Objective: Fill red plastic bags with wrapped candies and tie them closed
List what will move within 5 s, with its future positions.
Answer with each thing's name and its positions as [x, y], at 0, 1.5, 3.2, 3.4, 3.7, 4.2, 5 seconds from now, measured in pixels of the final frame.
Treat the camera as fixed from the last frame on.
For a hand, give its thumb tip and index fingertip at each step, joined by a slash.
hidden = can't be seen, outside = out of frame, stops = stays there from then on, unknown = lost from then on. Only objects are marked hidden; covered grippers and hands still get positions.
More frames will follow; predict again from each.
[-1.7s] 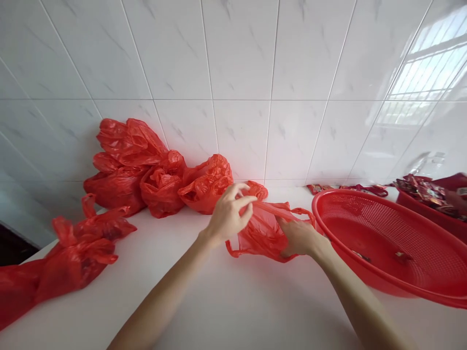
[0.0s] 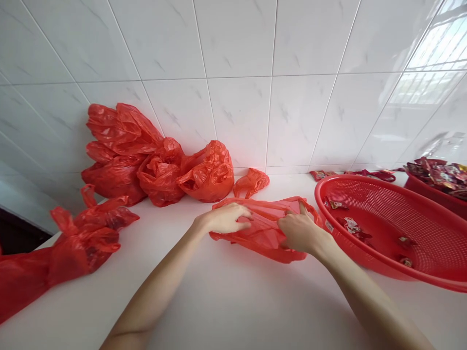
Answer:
red plastic bag with handles: [264, 229] [266, 227] [270, 213] [266, 220] stops
large red and white candy packet: [355, 228] [355, 228] [355, 228] [355, 228] [355, 228] [342, 224] [354, 203]
right hand: [288, 239]/[287, 243] [294, 218]/[288, 225] [348, 197]/[334, 183] unknown

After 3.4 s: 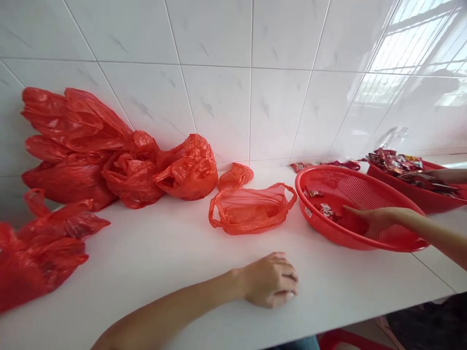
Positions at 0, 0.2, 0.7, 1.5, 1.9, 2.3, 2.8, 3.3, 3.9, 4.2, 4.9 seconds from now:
large red and white candy packet: [329, 212] [329, 212] [319, 209] [328, 190] [286, 178] [250, 203] [258, 212] [266, 208] [260, 200] [266, 202] [261, 210]
left hand: [291, 294]/[294, 295] [294, 297]/[298, 299] [295, 294]/[298, 297] [295, 294]/[298, 298] [276, 254]/[285, 235] [277, 263]/[282, 243] [279, 264]/[287, 252] [264, 215]/[264, 220] [256, 201]/[259, 203] [256, 201]/[262, 202] [255, 198]/[256, 205]

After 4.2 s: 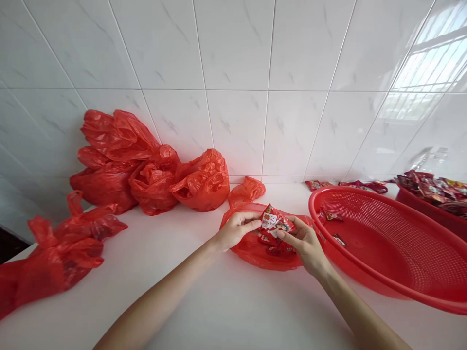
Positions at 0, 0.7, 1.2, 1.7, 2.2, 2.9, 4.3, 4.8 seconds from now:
large red and white candy packet: [277, 223] [271, 231] [269, 228] [269, 225] [268, 228] [254, 238] stops
left hand: [266, 220]/[273, 222] [265, 217]/[266, 223] [260, 211]/[258, 221] [268, 227]/[269, 221] [262, 216]/[259, 223] [255, 216]/[254, 215] unknown
right hand: [278, 230]/[275, 219] [278, 233]/[273, 226] [282, 225]/[275, 224] [284, 225]/[283, 228] [282, 226]/[281, 231] [274, 229]/[273, 217] [257, 257]/[251, 235] unknown

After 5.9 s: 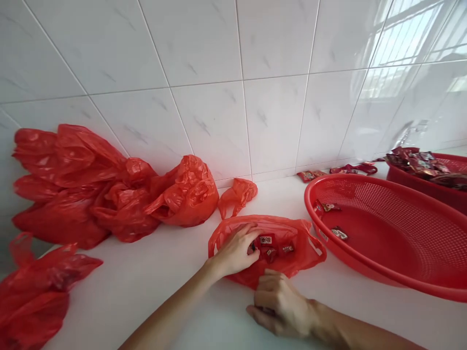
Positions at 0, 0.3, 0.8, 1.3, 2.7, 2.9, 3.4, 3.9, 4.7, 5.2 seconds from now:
small red wrapped candy: [266, 240] [266, 244] [267, 251] [266, 247] [266, 244] [267, 245] [268, 245] [264, 238] [261, 243] [261, 243]
left hand: [256, 250]/[267, 234] [270, 265]/[279, 252] [268, 258]/[277, 246] [263, 251]/[270, 245] [271, 249]/[269, 237] [273, 249]/[268, 236] [270, 245]/[271, 241] [257, 239]/[258, 230] [252, 249]/[258, 230] [252, 242]/[260, 239]
right hand: [249, 309]/[267, 319] [250, 304]/[266, 315] [285, 248]/[274, 247] [271, 252]/[265, 249] [271, 243]/[279, 251] [270, 242]/[279, 251] [270, 244]/[277, 252] [279, 230]/[275, 230] [272, 247]/[265, 239] [274, 243]/[266, 230]

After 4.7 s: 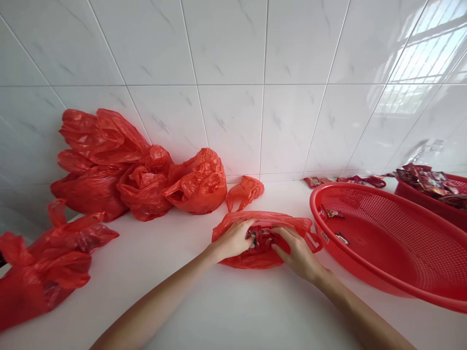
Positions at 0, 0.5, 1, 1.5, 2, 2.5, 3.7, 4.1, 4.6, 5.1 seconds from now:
red plastic bag with handles: [263, 240] [263, 240] [263, 240] [245, 240] [250, 235] [264, 247] [271, 209] [269, 211] [254, 216] [256, 218]
large red and white candy packet: [255, 238] [255, 235] [237, 239] [237, 239] hidden hidden hidden hidden hidden hidden
left hand: [255, 242]/[262, 225] [256, 235]/[263, 234] [235, 247]/[237, 232] [202, 246]/[219, 206] [192, 185]/[189, 162] [280, 193]/[275, 158] [238, 204]/[231, 162] [222, 180]/[217, 180] [202, 151]/[202, 157] [231, 162]/[235, 168]
right hand: [275, 242]/[269, 234] [277, 239]/[270, 226] [289, 226]/[291, 203] [289, 229]/[288, 210] [315, 190]/[311, 171] [273, 188]/[270, 157] [298, 160]/[292, 167] [303, 161]/[296, 168] [301, 161]/[291, 172] [275, 170]/[276, 182]

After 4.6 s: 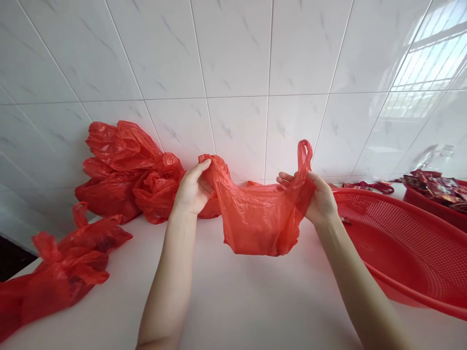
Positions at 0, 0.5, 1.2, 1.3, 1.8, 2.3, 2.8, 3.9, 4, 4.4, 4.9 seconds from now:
red plastic bag with handles: [260, 219] [262, 220] [256, 233] [249, 233] [260, 235] [276, 229] [280, 229] [268, 232] [268, 235] [271, 238] [265, 239]
left hand: [212, 159]/[212, 164] [239, 169]/[242, 174] [256, 172]/[246, 188] [254, 172]/[245, 187] [230, 165]/[228, 176] [235, 185]/[231, 153] [253, 197]/[255, 173] [266, 199]/[266, 195] [269, 199]/[271, 193] [269, 194]/[254, 199] [261, 207]/[253, 213]
right hand: [304, 167]/[295, 178] [279, 176]/[280, 187] [265, 193]/[259, 202] [260, 203]/[252, 201] [280, 186]/[274, 205] [296, 171]/[303, 186] [297, 171]/[305, 184] [270, 185]/[273, 199] [267, 190]/[273, 205] [264, 209]/[274, 215] [271, 215]/[262, 208]

